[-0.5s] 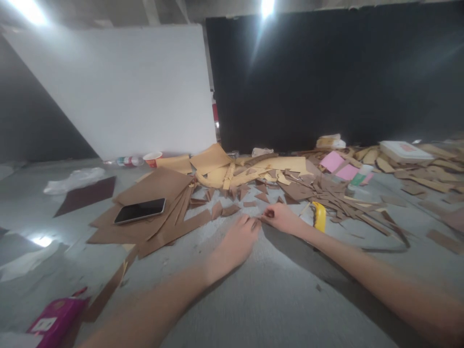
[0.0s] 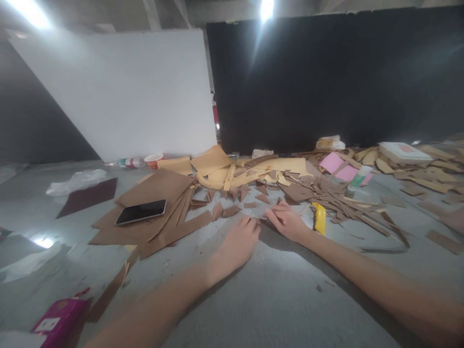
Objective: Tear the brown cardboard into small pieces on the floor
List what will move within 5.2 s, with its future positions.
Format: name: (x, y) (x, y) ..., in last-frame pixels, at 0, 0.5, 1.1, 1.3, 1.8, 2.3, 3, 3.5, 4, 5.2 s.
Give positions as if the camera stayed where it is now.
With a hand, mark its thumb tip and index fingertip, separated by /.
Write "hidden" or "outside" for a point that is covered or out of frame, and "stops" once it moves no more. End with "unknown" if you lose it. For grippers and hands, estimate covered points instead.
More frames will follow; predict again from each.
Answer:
left hand: (253, 234)/(260, 232) (255, 234)/(261, 231) (254, 236)/(260, 228) (256, 237)/(260, 235) (253, 234)/(265, 227) (253, 235)/(263, 228) (253, 235)/(261, 226) (252, 234)/(261, 228) (251, 234)/(259, 230) (255, 223)/(259, 221)
right hand: (266, 213)/(271, 225) (268, 218)/(278, 232) (268, 226)/(281, 239) (266, 227)/(280, 240) (265, 212)/(266, 219) (264, 214)/(266, 219) (262, 219)/(267, 221) (263, 219)/(266, 220) (263, 222)/(266, 228) (261, 219)/(263, 225)

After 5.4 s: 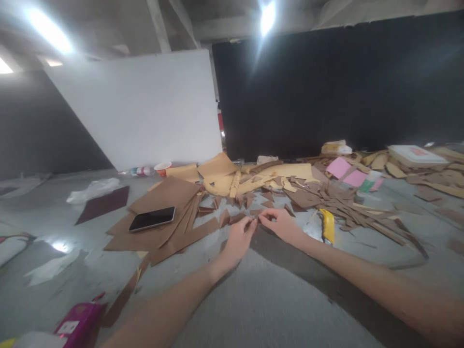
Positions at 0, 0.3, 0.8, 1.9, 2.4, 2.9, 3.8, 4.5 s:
left hand: (257, 220)/(257, 232) (258, 222)/(255, 236) (257, 221)/(254, 235) (257, 220)/(259, 226) (254, 217)/(259, 222) (255, 218)/(257, 223) (259, 222)/(255, 235) (249, 226)/(258, 222)
right hand: (260, 218)/(262, 226) (260, 221)/(263, 232) (259, 224)/(267, 235) (263, 220)/(257, 223) (262, 224)/(255, 228) (262, 219)/(262, 223) (259, 220)/(263, 227) (266, 212)/(268, 218)

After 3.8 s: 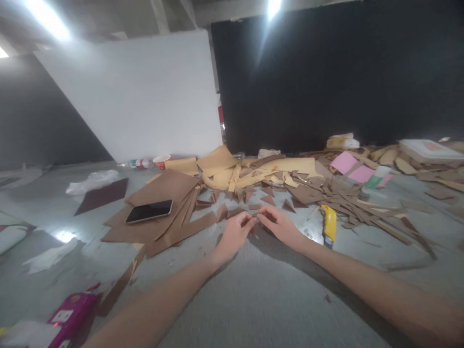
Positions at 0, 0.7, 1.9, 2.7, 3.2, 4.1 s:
left hand: (257, 217)/(253, 229) (247, 221)/(257, 216) (253, 221)/(255, 213) (254, 220)/(256, 213) (254, 221)/(257, 219) (256, 219)/(257, 213)
right hand: (257, 215)/(262, 222) (265, 207)/(267, 213) (262, 209)/(263, 211) (261, 211)/(261, 211) (261, 213)/(261, 215) (262, 214)/(257, 214)

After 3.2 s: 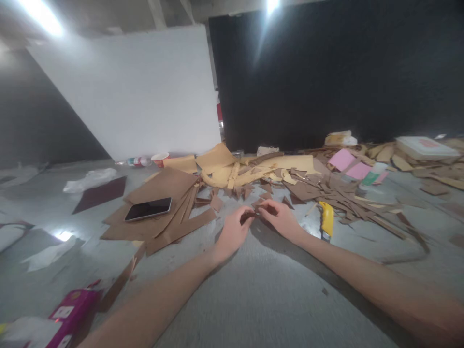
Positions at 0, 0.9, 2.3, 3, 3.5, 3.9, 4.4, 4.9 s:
left hand: (253, 218)/(256, 216) (254, 216)/(256, 210) (252, 216)/(255, 211) (253, 220)/(258, 215) (253, 219)/(257, 213) (253, 218)/(255, 212) (252, 218)/(255, 213) (252, 210)/(246, 203)

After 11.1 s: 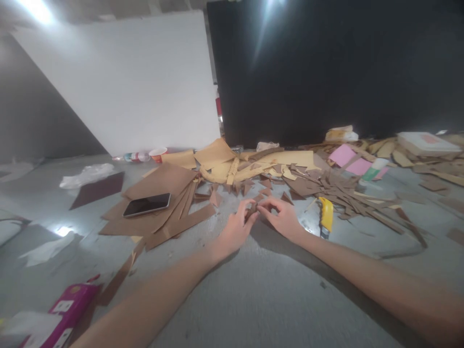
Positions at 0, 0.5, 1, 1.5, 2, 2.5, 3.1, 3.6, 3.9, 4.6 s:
left hand: (256, 213)/(255, 204) (255, 214)/(254, 205) (256, 213)/(254, 204) (254, 214)/(254, 205) (255, 212)/(253, 204) (255, 213)/(255, 206) (249, 218)/(261, 211) (243, 219)/(258, 207) (236, 225)/(254, 210) (252, 211)/(256, 214)
right hand: (259, 207)/(260, 212) (260, 211)/(258, 217) (260, 209)/(260, 213) (258, 210)/(258, 214) (260, 210)/(257, 212) (257, 211)/(258, 214) (268, 200)/(265, 185) (267, 201)/(264, 199) (269, 196)/(268, 197) (264, 207)/(262, 208)

